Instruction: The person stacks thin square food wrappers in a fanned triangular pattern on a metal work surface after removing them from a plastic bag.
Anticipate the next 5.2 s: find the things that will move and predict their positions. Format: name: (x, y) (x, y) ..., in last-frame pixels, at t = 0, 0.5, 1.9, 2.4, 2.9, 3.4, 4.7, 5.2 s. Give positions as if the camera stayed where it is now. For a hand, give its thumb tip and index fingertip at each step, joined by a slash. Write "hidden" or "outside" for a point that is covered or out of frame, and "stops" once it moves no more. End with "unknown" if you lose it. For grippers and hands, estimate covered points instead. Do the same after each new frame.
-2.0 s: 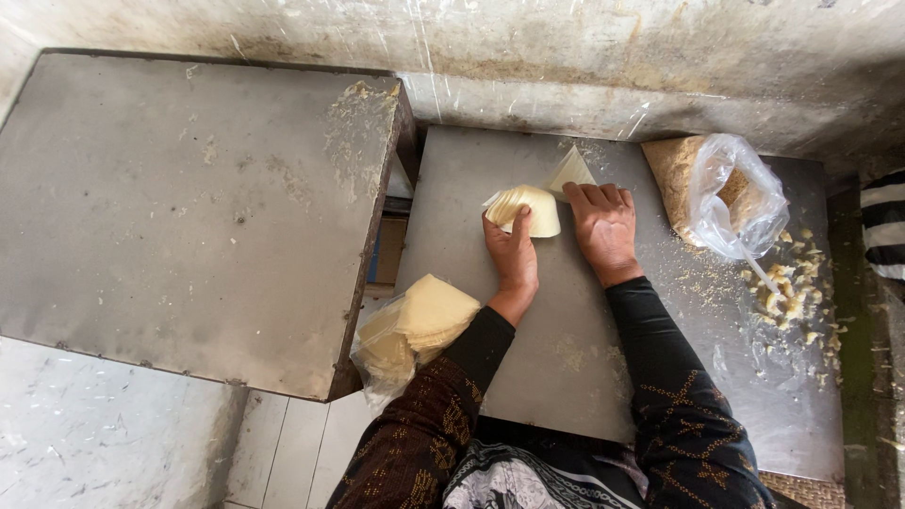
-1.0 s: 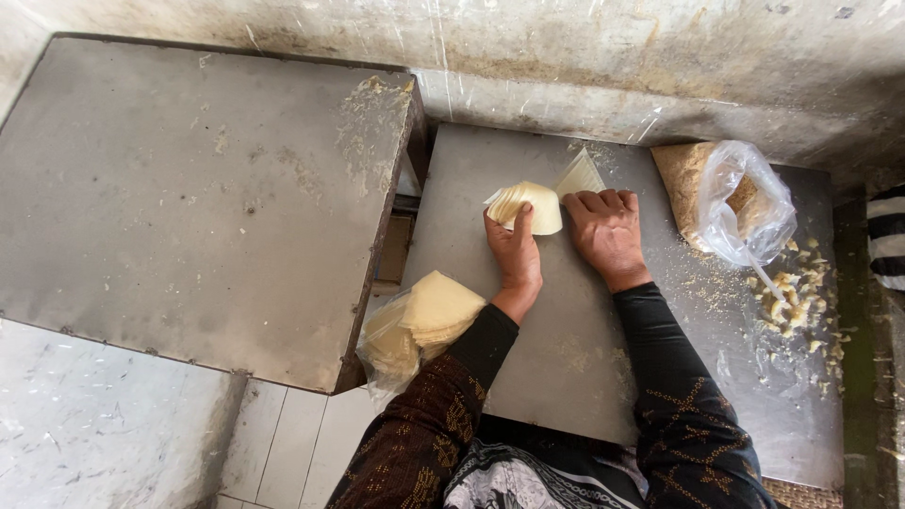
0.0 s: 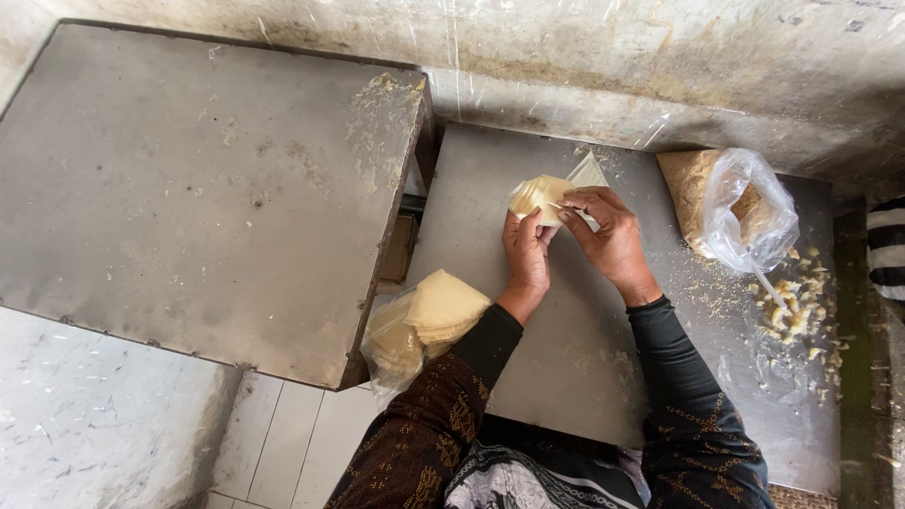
thin triangular wrapper: hidden (573, 196) (588, 186) (590, 187) (590, 187) (590, 187) (590, 187) hidden
thin triangular wrapper: hidden hidden hidden hidden hidden hidden (652, 183) (596, 195)
left hand: (533, 210)/(536, 193) (548, 208)/(534, 196) (532, 206)/(518, 196) (523, 204)/(523, 193) (542, 213)/(545, 198) (551, 205)/(543, 193) (544, 202)/(528, 193) (538, 202)/(524, 194)
right hand: (563, 214)/(566, 197) (589, 198)/(585, 194) (580, 218)/(574, 207) (592, 200)/(584, 192) (563, 216)/(568, 196) (561, 218)/(567, 197) (632, 200)/(634, 194) (588, 223)/(583, 212)

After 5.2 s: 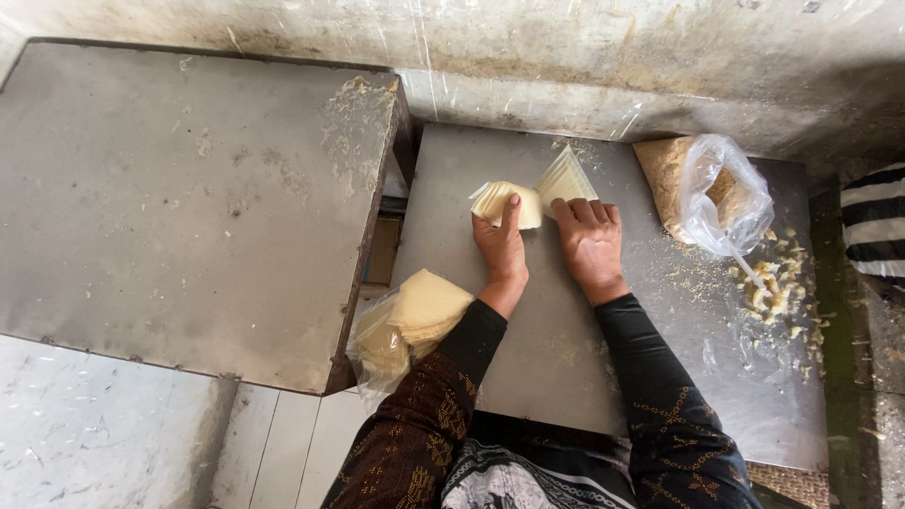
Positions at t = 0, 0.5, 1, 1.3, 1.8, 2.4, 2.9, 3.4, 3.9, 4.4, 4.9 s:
stack of thin pale wrappers: (506, 202) (497, 201) (513, 200) (529, 197) (528, 196) (528, 196) (528, 197) (533, 200) (535, 197) (532, 199) (526, 203)
left hand: (514, 198)/(500, 191) (503, 196)/(488, 190) (504, 199)/(503, 189) (508, 201)/(521, 189) (526, 201)/(526, 186) (534, 200)/(529, 187) (545, 204)/(532, 190) (540, 200)/(531, 187) (550, 206)/(539, 192) (543, 201)/(534, 191) (528, 200)/(517, 188)
right hand: (564, 216)/(558, 205) (559, 224)/(552, 211) (565, 209)/(569, 194) (545, 225)/(557, 200) (559, 215)/(560, 203) (560, 214)/(562, 203) (559, 212)/(563, 205) (568, 210)/(566, 208) (561, 214)/(566, 206) (583, 200)/(576, 199) (582, 205)/(580, 196)

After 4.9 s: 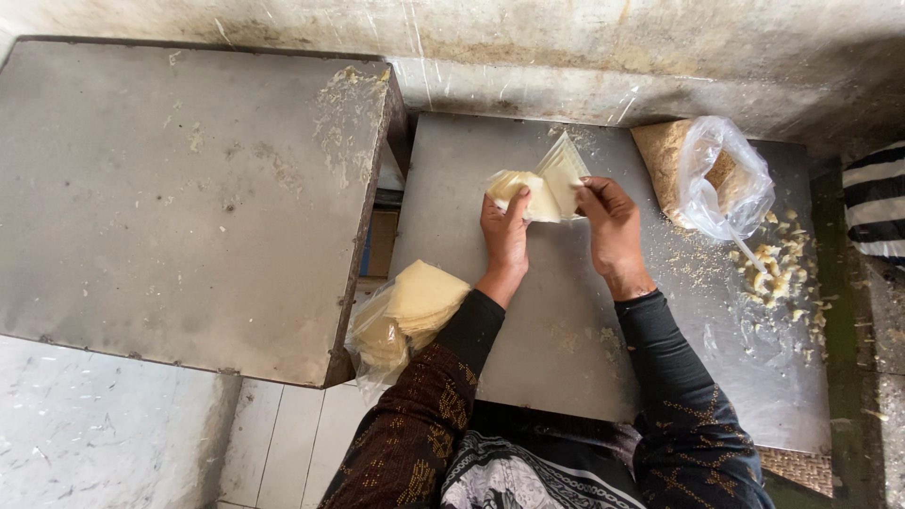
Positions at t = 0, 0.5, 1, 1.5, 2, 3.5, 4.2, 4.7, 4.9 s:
stack of thin pale wrappers: (522, 194) (527, 189) (525, 198) (509, 199) (504, 200) (528, 189) stops
thin triangular wrapper: (563, 194) (560, 193) (611, 184) (612, 166) (564, 183) stops
left hand: (524, 191)/(513, 179) (540, 194)/(530, 178) (521, 187)/(515, 178) (500, 185)/(495, 182) (495, 188)/(489, 184) (521, 193)/(529, 183) (535, 195)/(533, 183) (547, 197)/(535, 184) (543, 195)/(532, 182)
right hand: (578, 194)/(576, 185) (558, 203)/(558, 196) (628, 176)/(627, 165) (604, 178)/(604, 173) (555, 213)/(547, 203) (544, 211)/(555, 194) (553, 209)/(559, 197) (568, 197)/(573, 195) (570, 195)/(574, 187)

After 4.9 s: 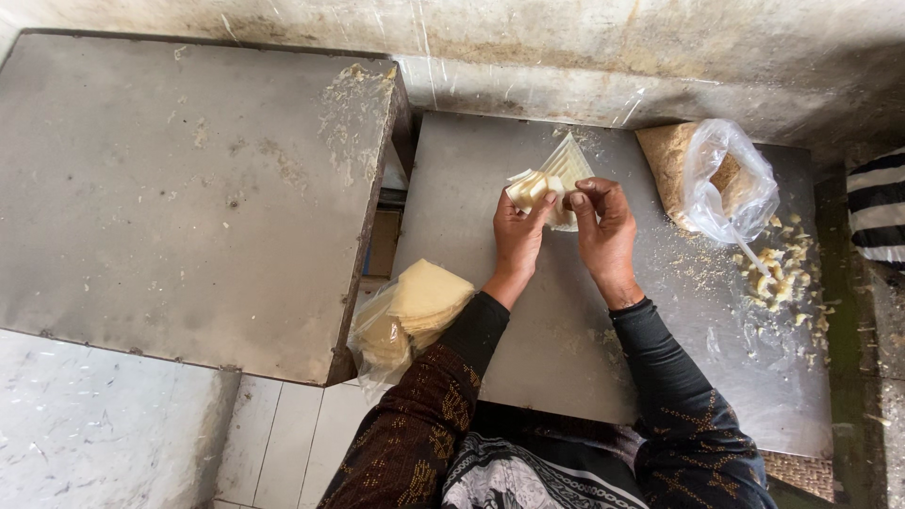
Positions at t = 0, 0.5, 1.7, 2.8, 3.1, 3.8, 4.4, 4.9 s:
stack of thin pale wrappers: (532, 191) (533, 183) (538, 195) (512, 191) (513, 191) (546, 202) (511, 195) (510, 196)
thin triangular wrapper: hidden hidden (585, 191) (568, 205) (568, 206) hidden hidden hidden
thin triangular wrapper: hidden hidden hidden hidden hidden (580, 199) (570, 207) (562, 212)
left hand: (550, 195)/(538, 181) (547, 194)/(543, 184) (539, 194)/(529, 180) (511, 190)/(500, 185) (512, 189)/(501, 185) (558, 200)/(553, 193) (507, 185)/(504, 183) (506, 185)/(502, 184)
right hand: (576, 195)/(581, 188) (564, 204)/(567, 196) (602, 188)/(611, 178) (561, 234)/(553, 219) (558, 233)/(552, 220) (582, 209)/(582, 197) (568, 225)/(559, 213) (561, 244)/(552, 229)

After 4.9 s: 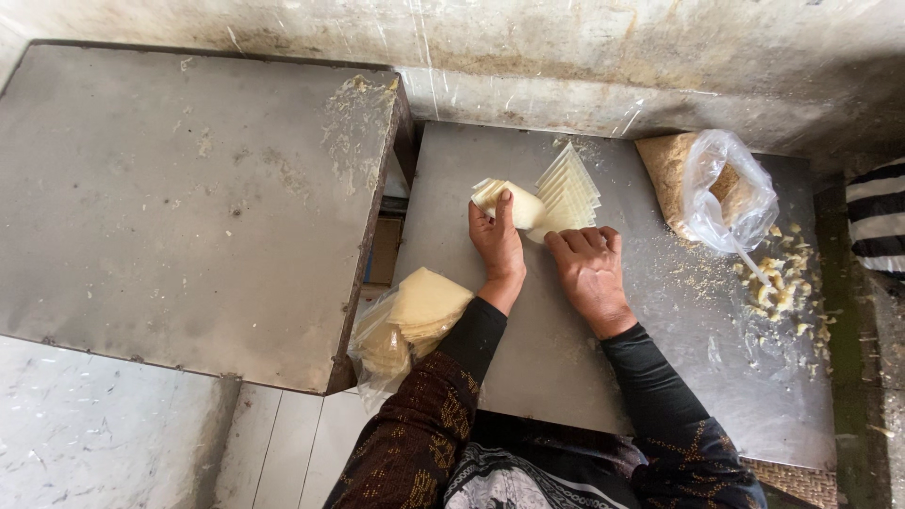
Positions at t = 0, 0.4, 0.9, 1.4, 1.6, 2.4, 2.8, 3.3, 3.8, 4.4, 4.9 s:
stack of thin pale wrappers: (509, 202) (513, 201) (556, 203) (553, 204) (552, 204) (557, 209) (554, 201) (552, 197) (548, 196) (564, 198) (574, 211)
thin triangular wrapper: (560, 218) (559, 221) (567, 247) stops
left hand: (505, 192)/(501, 191) (509, 192)/(503, 187) (532, 200)/(548, 191) (555, 206)/(558, 197) (555, 206)/(556, 198) (558, 208)/(557, 200) (576, 220)/(562, 202) (562, 208)/(554, 197) (553, 203)/(548, 195) (575, 223)/(563, 196) (578, 223)/(572, 212)
right hand: (560, 249)/(551, 235) (554, 252)/(550, 237) (563, 233)/(583, 210) (570, 227)/(581, 215) (567, 228)/(582, 212) (595, 219)/(598, 207) (587, 224)/(587, 207) (564, 243)/(577, 210) (577, 232)/(579, 220) (598, 221)/(597, 212) (584, 231)/(592, 214)

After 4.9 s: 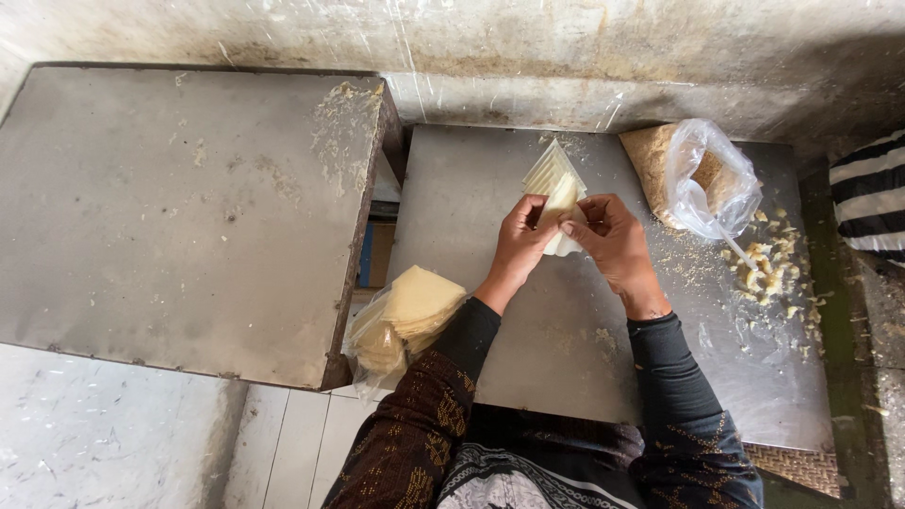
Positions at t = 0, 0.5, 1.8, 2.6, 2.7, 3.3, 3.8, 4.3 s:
stack of thin pale wrappers: (559, 205) (489, 198) (488, 201) (532, 209) (541, 209) (544, 219) (538, 213) (547, 211)
thin triangular wrapper: (568, 216) (616, 210) (536, 244) (542, 274) stops
left hand: (563, 217)/(557, 207) (490, 191)/(481, 188) (487, 194)/(478, 192) (529, 208)/(528, 210) (541, 214)/(536, 215) (539, 215)/(529, 204) (544, 216)/(528, 200) (550, 219)/(543, 212)
right hand: (569, 223)/(576, 207) (628, 191)/(631, 190) (539, 260)/(529, 247) (550, 239)/(562, 219) (543, 242)/(562, 219) (574, 229)/(582, 209) (560, 240)/(575, 215) (556, 240)/(580, 214)

